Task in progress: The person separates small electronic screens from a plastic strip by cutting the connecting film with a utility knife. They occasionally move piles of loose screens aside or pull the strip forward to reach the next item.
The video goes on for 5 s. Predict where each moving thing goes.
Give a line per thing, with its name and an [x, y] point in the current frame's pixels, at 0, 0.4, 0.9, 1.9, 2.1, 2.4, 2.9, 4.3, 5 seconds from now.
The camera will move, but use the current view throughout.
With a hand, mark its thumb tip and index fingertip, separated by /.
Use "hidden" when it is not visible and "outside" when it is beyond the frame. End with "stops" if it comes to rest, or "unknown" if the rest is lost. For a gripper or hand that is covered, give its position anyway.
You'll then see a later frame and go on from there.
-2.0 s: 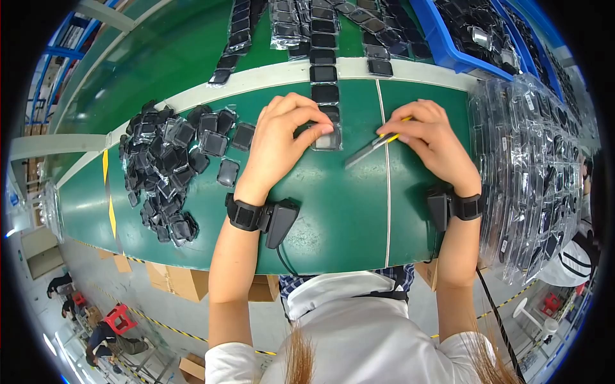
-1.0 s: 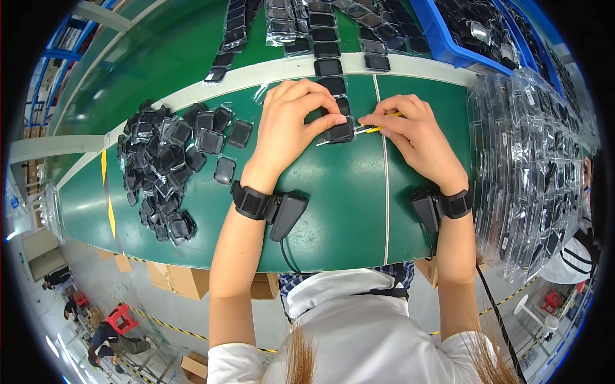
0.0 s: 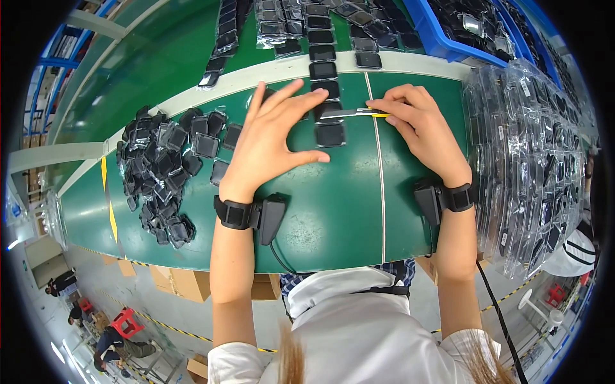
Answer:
yellow utility knife: [367, 112] [364, 126] [358, 123] [362, 128] [360, 130] [363, 131] [369, 111] [364, 125] [371, 116]
plastic strip of black screens: [323, 67] [321, 64] [323, 64] [319, 66] [318, 68] [322, 70] [324, 83] [333, 82] [328, 96]
small black screen in film: hidden hidden hidden [336, 130] [334, 132] [332, 132] [293, 113] hidden hidden
left hand: [322, 147]/[322, 95] [329, 126]/[324, 114] [333, 120]/[326, 111] [327, 133]/[320, 116] [328, 126]/[324, 118] [326, 127]/[319, 117] [312, 135]/[302, 82] [331, 116]/[326, 106] [318, 152]/[326, 106]
right hand: [392, 121]/[373, 104] [385, 128]/[365, 116] [377, 125]/[359, 114] [383, 130]/[364, 116] [381, 133]/[362, 121] [385, 130]/[367, 119] [393, 120]/[374, 101] [382, 125]/[366, 115] [395, 122]/[377, 104]

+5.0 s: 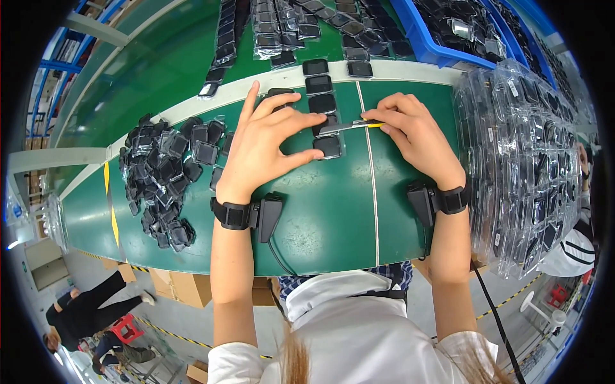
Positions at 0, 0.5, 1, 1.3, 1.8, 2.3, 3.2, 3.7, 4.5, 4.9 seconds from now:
yellow utility knife: [363, 124] [358, 131] [354, 139] [350, 135] [371, 127] [357, 124] [347, 135] [367, 112] [348, 130] [345, 134]
plastic strip of black screens: [322, 106] [320, 109] [321, 106] [318, 106] [317, 107] [318, 114] stops
small black screen in film: [328, 147] [333, 148] [329, 136] [326, 137] [311, 130] hidden hidden hidden hidden hidden
small black screen in film: hidden hidden hidden hidden hidden [328, 144] [320, 137] [280, 117] hidden hidden
left hand: [313, 160]/[319, 115] [332, 162]/[324, 132] [328, 132]/[317, 124] [323, 131]/[315, 124] [306, 122]/[298, 116] [316, 157]/[318, 117] [314, 133]/[308, 123] [294, 123]/[284, 97] [315, 126]/[307, 119] [317, 129]/[309, 124]
right hand: [387, 128]/[369, 112] [381, 135]/[363, 121] [376, 142]/[358, 128] [371, 133]/[352, 124] [391, 129]/[373, 120] [383, 127]/[362, 113] [369, 130]/[349, 122] [391, 118]/[375, 104] [370, 133]/[349, 121] [365, 133]/[345, 124]

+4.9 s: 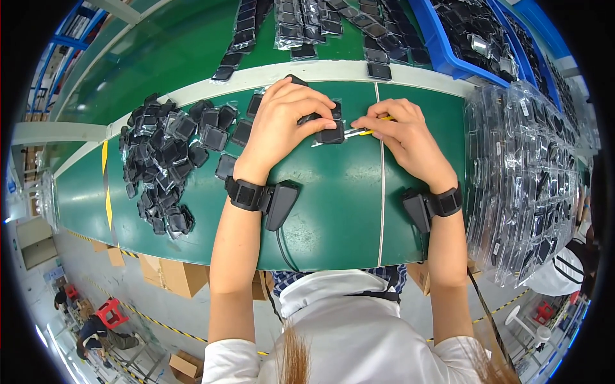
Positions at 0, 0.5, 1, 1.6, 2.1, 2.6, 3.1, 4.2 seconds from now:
yellow utility knife: [357, 132] [377, 146] [375, 119] [363, 127] [354, 125] [392, 121] [420, 95] [427, 87]
plastic strip of black screens: [331, 112] [332, 126] [329, 124] [330, 124] [329, 129] hidden hidden hidden
left hand: [331, 125]/[323, 119] [331, 130]/[326, 124] [330, 143]/[331, 96] [334, 119]/[324, 112] [335, 123]/[324, 116] [341, 127]/[333, 114] [281, 93]/[275, 86] [235, 91]/[224, 67]
right hand: [377, 134]/[359, 123] [397, 145]/[380, 134] [398, 129]/[383, 112] [386, 136]/[368, 119] [376, 129]/[358, 117] [413, 129]/[396, 113] [431, 110]/[422, 88] [434, 103]/[432, 82]

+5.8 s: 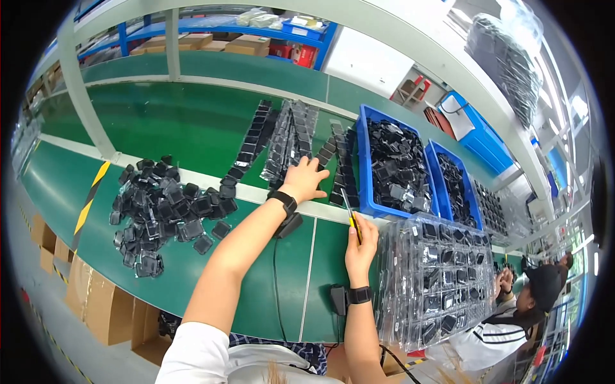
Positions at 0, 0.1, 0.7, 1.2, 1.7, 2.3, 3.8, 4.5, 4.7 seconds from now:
yellow utility knife: [351, 216] [350, 215] [337, 221] [296, 256] [299, 255] [309, 241] [320, 236] [301, 249] [299, 248]
plastic strip of black screens: [302, 134] [300, 134] [299, 175] [293, 204] [292, 204] [294, 205] [295, 201] [295, 209] [294, 209]
left hand: [320, 193]/[323, 178] [314, 190]/[321, 178] [276, 221]/[282, 210] [280, 251]/[279, 243] [281, 248]/[278, 241] [273, 264]/[290, 222] [281, 252]/[292, 215] [284, 242]/[285, 235] [283, 242]/[284, 235]
right hand: [353, 228]/[356, 213] [352, 228]/[355, 213] [341, 232]/[342, 217] [308, 263]/[298, 251] [311, 255]/[300, 248] [323, 250]/[315, 235] [333, 246]/[326, 231] [314, 255]/[304, 244] [312, 252]/[302, 243]

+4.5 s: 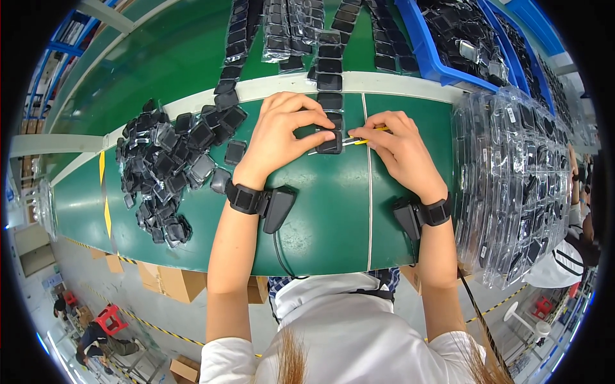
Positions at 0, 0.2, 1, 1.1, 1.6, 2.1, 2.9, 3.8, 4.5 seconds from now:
yellow utility knife: [353, 141] [350, 140] [364, 122] [361, 126] [355, 135] [374, 120] [355, 142] [376, 131] [385, 126]
plastic strip of black screens: [330, 88] [329, 89] [332, 88] [332, 90] [328, 91] [325, 98] [326, 100] [330, 97] [336, 114]
small black screen in film: hidden hidden [330, 141] [330, 141] [330, 135] [292, 121] hidden hidden hidden
small black screen in film: hidden hidden hidden hidden hidden [321, 137] [331, 140] [308, 125] hidden
left hand: [328, 136]/[325, 127] [326, 136]/[324, 127] [323, 156]/[328, 100] [325, 155]/[329, 106] [326, 130]/[321, 120] [292, 116]/[284, 110] [324, 134]/[319, 126] [306, 118]/[297, 112] [349, 165]/[336, 132]
right hand: [372, 146]/[356, 133] [369, 142]/[352, 132] [384, 133]/[369, 115] [380, 135]/[364, 119] [373, 139]/[356, 128] [392, 131]/[379, 115] [374, 146]/[357, 135] [397, 137]/[383, 125] [409, 137]/[395, 120]

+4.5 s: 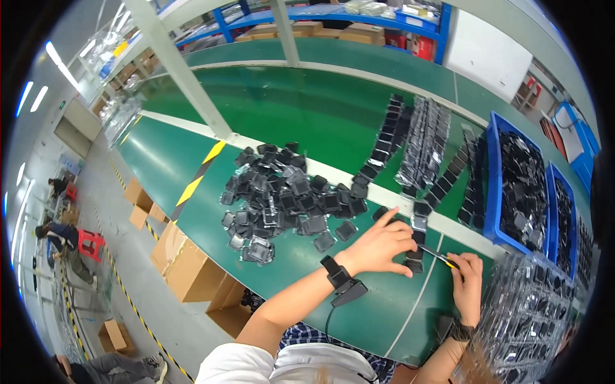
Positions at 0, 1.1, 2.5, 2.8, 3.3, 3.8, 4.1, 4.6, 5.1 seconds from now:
yellow utility knife: [443, 258] [420, 258] [438, 253] [424, 257] [422, 257] [438, 256] [438, 249] [418, 257] [422, 261]
small black screen in film: hidden hidden [401, 250] [410, 252] [410, 252] [405, 232] hidden hidden hidden
left hand: [409, 275]/[411, 249] [405, 248]/[405, 242] [397, 257]/[416, 232] [407, 262]/[412, 243] [412, 248]/[407, 241] [403, 226]/[401, 220] [400, 259]/[421, 229] [407, 247]/[406, 239] [407, 247]/[404, 240]
right hand: [455, 272]/[452, 257] [429, 262]/[422, 253] [448, 264]/[443, 249] [434, 266]/[429, 252] [432, 262]/[425, 250] [448, 263]/[442, 252] [448, 261]/[444, 246] [428, 265]/[421, 252] [433, 264]/[425, 253]

